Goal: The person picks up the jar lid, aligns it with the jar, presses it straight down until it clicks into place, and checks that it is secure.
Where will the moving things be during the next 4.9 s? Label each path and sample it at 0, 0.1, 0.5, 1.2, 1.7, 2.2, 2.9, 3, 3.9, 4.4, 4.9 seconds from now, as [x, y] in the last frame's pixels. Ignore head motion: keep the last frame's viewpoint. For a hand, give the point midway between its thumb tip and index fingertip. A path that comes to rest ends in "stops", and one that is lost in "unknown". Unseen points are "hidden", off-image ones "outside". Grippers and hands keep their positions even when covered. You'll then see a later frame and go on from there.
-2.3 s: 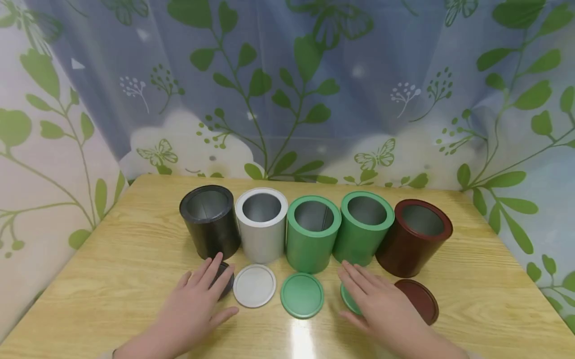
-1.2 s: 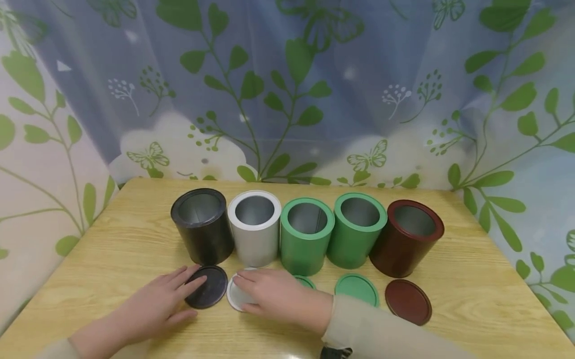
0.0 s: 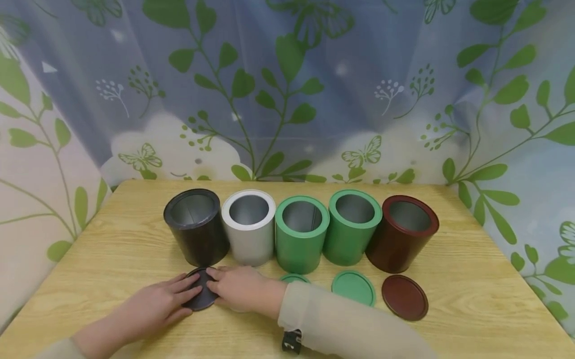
black round lid: [200, 287] [200, 288] [199, 287] [197, 282] [196, 280] [195, 278] [193, 273] [194, 272] [190, 265] [188, 259] [188, 252]
left hand: [204, 294] [203, 294] [200, 293] [199, 289] [200, 287] [199, 285] [194, 282] [194, 281] [190, 275] [188, 270] [187, 264]
right hand: [216, 287] [215, 289] [214, 287] [214, 282] [214, 280] [213, 277] [211, 274] [211, 273] [209, 266] [207, 261] [207, 255]

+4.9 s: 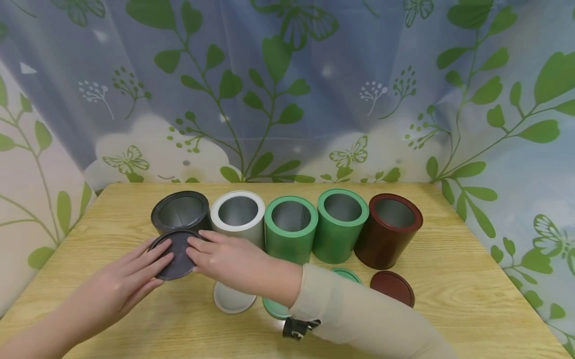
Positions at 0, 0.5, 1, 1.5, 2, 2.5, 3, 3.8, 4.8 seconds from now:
black round lid: [176, 254] [176, 245] [177, 235] [177, 225] [179, 217] stops
left hand: [175, 266] [177, 257] [178, 244] [180, 233] [180, 227] [181, 223] [183, 221] [186, 214] [187, 215]
right hand: [196, 257] [197, 249] [196, 240] [194, 229] [193, 223] [193, 219] [194, 216] [195, 211] [194, 216]

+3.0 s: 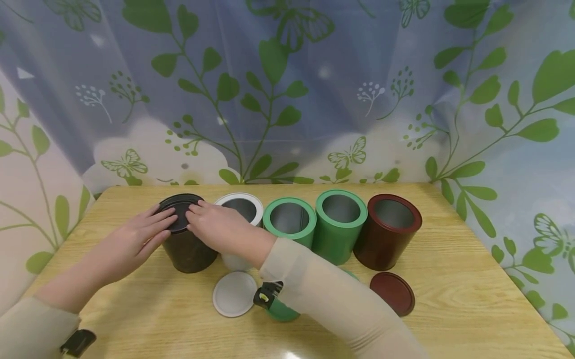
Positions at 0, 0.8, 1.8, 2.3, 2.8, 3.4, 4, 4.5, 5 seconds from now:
left hand: [182, 224] [184, 217] [186, 219] [184, 217] [181, 215] [179, 228] [199, 257] [212, 268] [222, 280]
right hand: [192, 219] [193, 214] [193, 219] [192, 222] [189, 227] [201, 242] [215, 261] [231, 272] [243, 276]

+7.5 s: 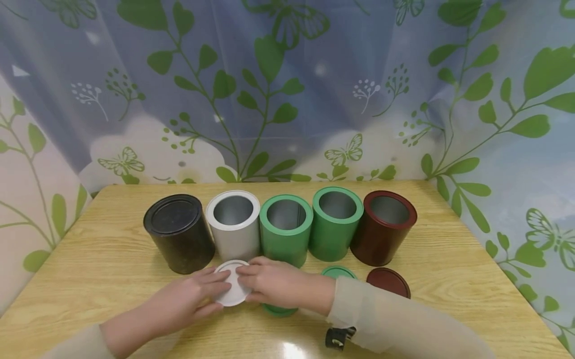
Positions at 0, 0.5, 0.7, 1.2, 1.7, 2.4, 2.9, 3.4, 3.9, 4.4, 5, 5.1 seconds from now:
white round lid: [234, 283] [233, 280] [233, 277] [230, 268] [230, 259] [230, 248] [232, 238] [233, 225] [233, 217] [233, 213] stops
left hand: [230, 292] [230, 289] [230, 287] [230, 278] [229, 270] [229, 258] [230, 248] [229, 235] [231, 227] [232, 222] stops
right hand: [246, 285] [245, 282] [246, 280] [246, 269] [246, 262] [246, 250] [247, 241] [247, 229] [248, 220] [247, 216] stops

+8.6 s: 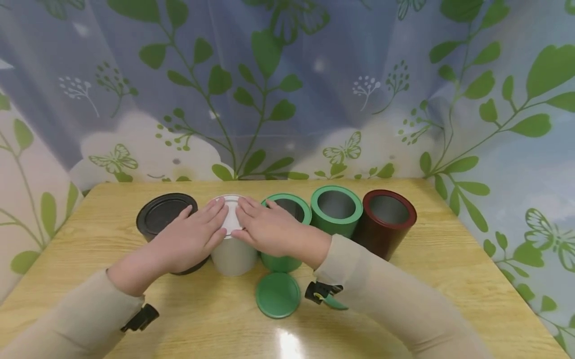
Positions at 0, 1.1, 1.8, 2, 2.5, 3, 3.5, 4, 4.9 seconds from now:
left hand: [233, 219] [231, 218] [231, 220] [230, 223] [236, 216] [233, 216] [223, 217] [224, 220] [231, 248]

